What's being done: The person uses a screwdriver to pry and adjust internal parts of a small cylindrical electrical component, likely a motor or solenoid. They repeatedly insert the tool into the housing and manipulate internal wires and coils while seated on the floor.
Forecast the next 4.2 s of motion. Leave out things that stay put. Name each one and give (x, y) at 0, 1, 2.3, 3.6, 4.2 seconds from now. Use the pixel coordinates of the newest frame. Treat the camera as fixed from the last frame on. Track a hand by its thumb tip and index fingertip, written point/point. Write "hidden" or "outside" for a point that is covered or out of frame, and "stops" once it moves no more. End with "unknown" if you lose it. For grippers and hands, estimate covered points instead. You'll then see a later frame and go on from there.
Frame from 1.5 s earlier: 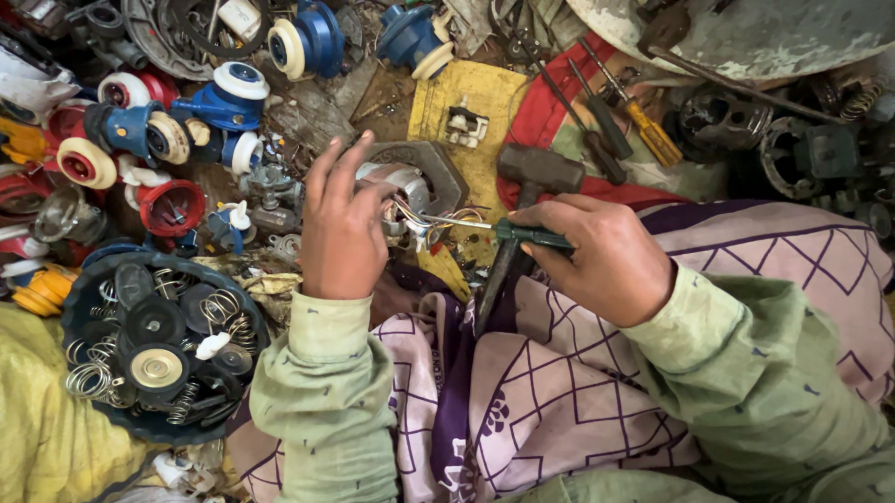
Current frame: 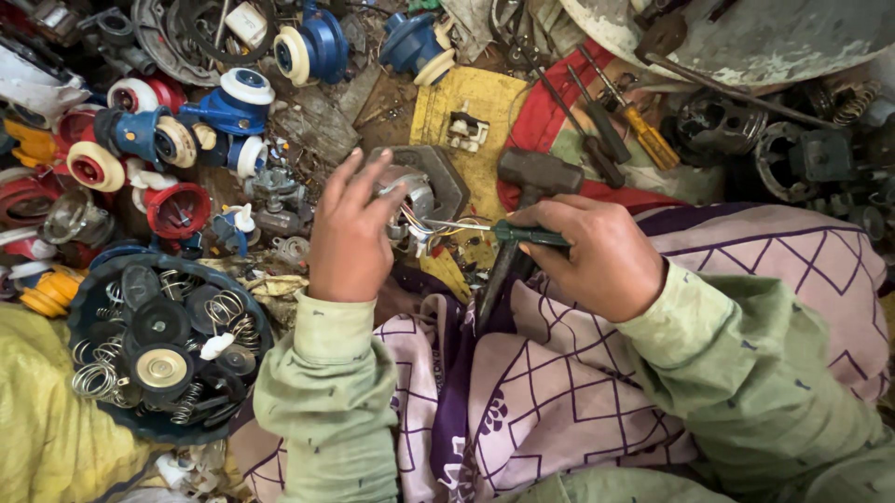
green-handled screwdriver: (503, 231) (505, 231) (518, 205) (511, 163) (551, 190)
left hand: (374, 210)/(400, 186) (411, 223)/(399, 214) (295, 238)/(285, 236) (413, 233)/(372, 150) (390, 182)/(379, 140)
right hand: (531, 250)/(516, 218) (533, 253)/(515, 217) (527, 250)/(541, 237) (521, 198)/(529, 172) (565, 219)/(570, 175)

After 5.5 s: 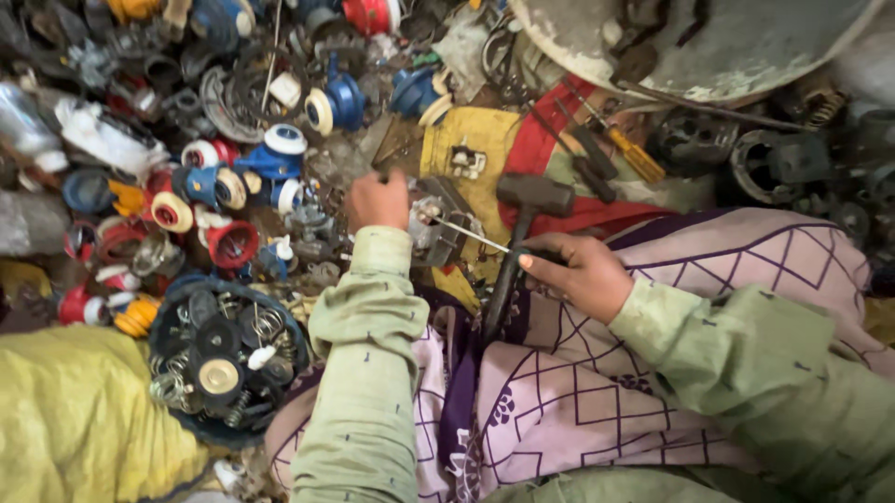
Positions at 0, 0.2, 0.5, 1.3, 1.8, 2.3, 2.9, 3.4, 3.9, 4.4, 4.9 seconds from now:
right hand: (525, 263)/(517, 258) (517, 261)/(509, 254) (515, 258)/(509, 253) (517, 250)/(501, 244) (520, 249)/(502, 242) (520, 250)/(503, 243) (508, 252)/(493, 245) (505, 262)/(501, 238) (504, 256)/(488, 247) (512, 255)/(496, 249) (514, 255)/(497, 249)

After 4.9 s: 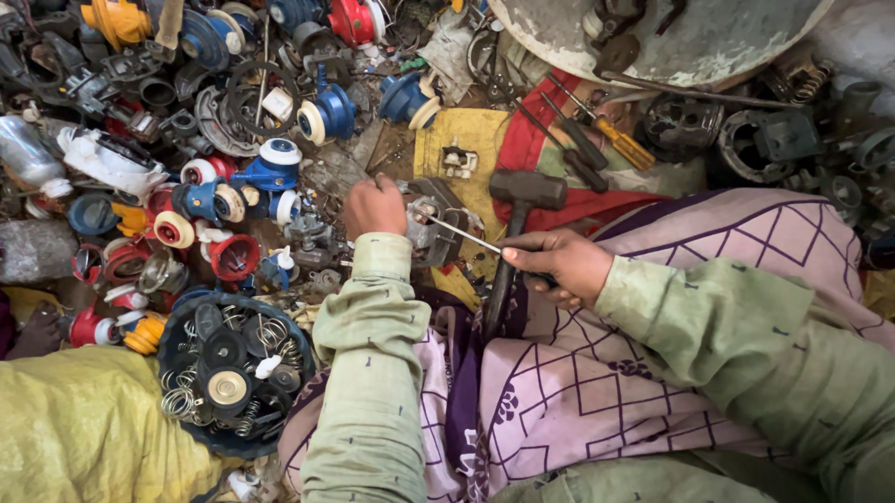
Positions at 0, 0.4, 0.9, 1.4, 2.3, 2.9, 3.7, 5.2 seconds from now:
right hand: (511, 255)/(495, 250) (513, 253)/(498, 249) (514, 253)/(499, 248) (518, 254)/(502, 250) (520, 253)/(504, 249) (514, 254)/(498, 245) (494, 261)/(474, 244) (500, 256)/(481, 253)

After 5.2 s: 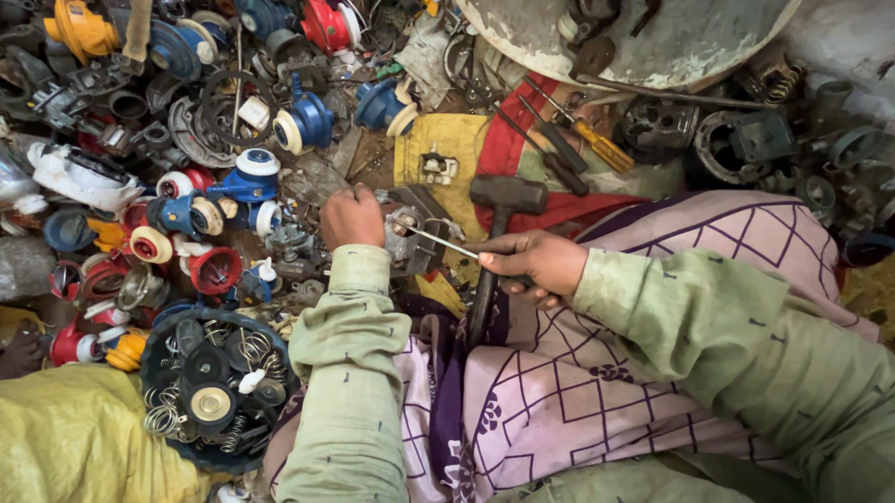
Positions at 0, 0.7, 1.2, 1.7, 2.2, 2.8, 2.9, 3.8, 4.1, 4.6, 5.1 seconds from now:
green-handled screwdriver: (480, 257) (477, 261) (477, 263) (472, 254) (477, 256) (483, 239) (487, 234) (487, 211) stops
left hand: (359, 182)/(360, 197) (369, 189)/(360, 199) (367, 191)/(362, 206) (367, 189)/(360, 200) (361, 181)/(355, 197) (359, 181)/(352, 198) (359, 179)/(352, 195) (351, 161)/(356, 182) (343, 166)/(349, 188) stops
right hand: (484, 260)/(466, 257) (477, 272)/(459, 259) (480, 278)/(470, 253) (501, 285)/(468, 246) (483, 257)/(492, 284) (499, 243)/(492, 248) (498, 246)/(494, 219) (526, 191)/(505, 207) (499, 240)/(494, 220) (493, 236)/(495, 206) (504, 229)/(504, 208)

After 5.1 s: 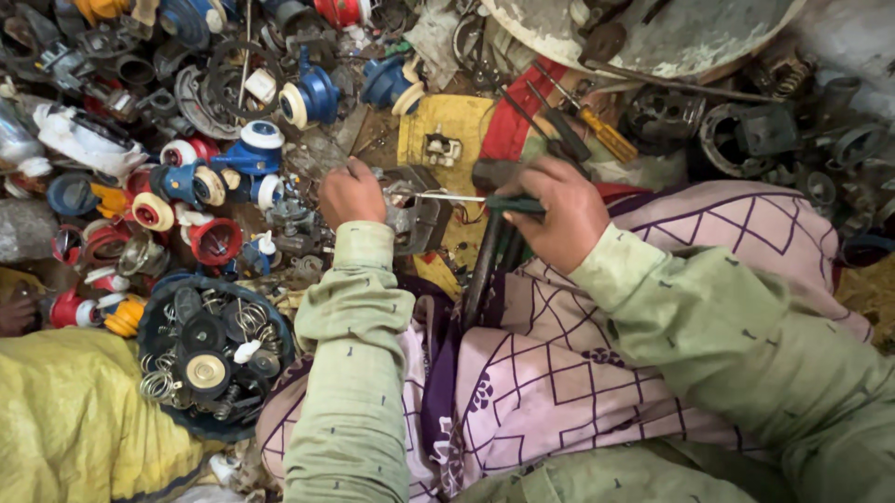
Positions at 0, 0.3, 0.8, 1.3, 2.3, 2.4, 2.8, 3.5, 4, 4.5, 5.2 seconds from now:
green-handled screwdriver: (489, 201) (489, 210) (488, 199) (486, 216) (460, 208) (458, 210) (466, 212) (484, 214) (486, 191) (486, 177) (489, 189)
small cylindrical metal motor with wires: (399, 205) (400, 206) (398, 206) (396, 208) (393, 213) (392, 214) (392, 215) (391, 214) (398, 210) (380, 216) (394, 239)
left hand: (351, 149)/(355, 170) (352, 149)/(359, 171) (351, 149)/(355, 169) (348, 149)/(354, 172) (346, 158)/(352, 180) (345, 160)/(351, 180) (344, 158)/(348, 179) (356, 153)/(358, 160) (412, 212)/(409, 205) (406, 216)/(359, 168) (348, 250)/(372, 220)
right hand: (508, 216)/(510, 195) (509, 214)/(518, 234) (525, 202)/(527, 212) (498, 227)/(508, 212) (452, 209)/(478, 203) (451, 214)/(475, 208) (460, 216)/(463, 198) (455, 217)/(451, 205) (439, 218)/(448, 200) (512, 193)/(518, 171) (519, 203)/(529, 181)

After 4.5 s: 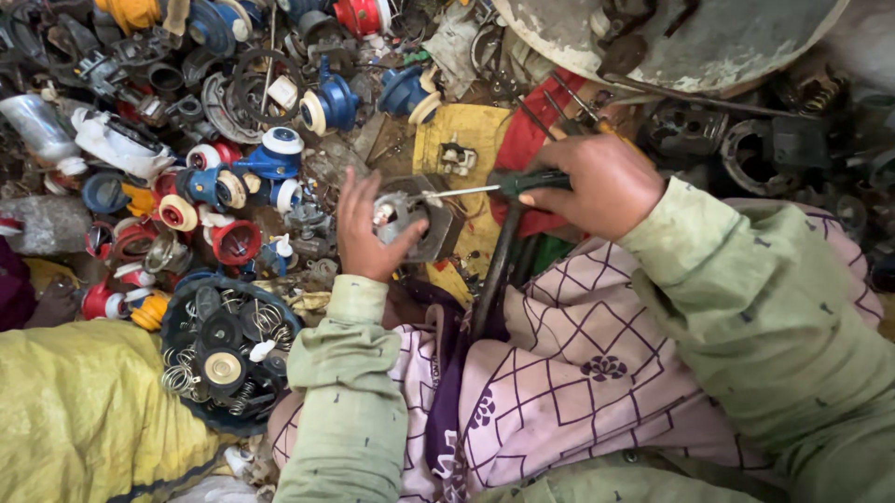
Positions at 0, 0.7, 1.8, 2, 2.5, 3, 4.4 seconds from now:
green-handled screwdriver: (503, 186) (507, 198) (524, 237) (516, 244) (510, 249) (508, 251) (505, 254)
small cylindrical metal motor with wires: (397, 221) (410, 244) (411, 246) stops
left hand: (423, 221)/(379, 173) (365, 253)/(389, 225) (386, 254)/(399, 237) (389, 255)/(395, 243) (376, 265)/(398, 235) (381, 253)/(393, 226) (388, 256)/(399, 238)
right hand: (529, 202)/(536, 180) (536, 212)/(547, 190) (555, 255)/(564, 223) (548, 264)/(551, 228) (541, 270)/(545, 239) (538, 274)/(544, 241) (538, 281)/(540, 245)

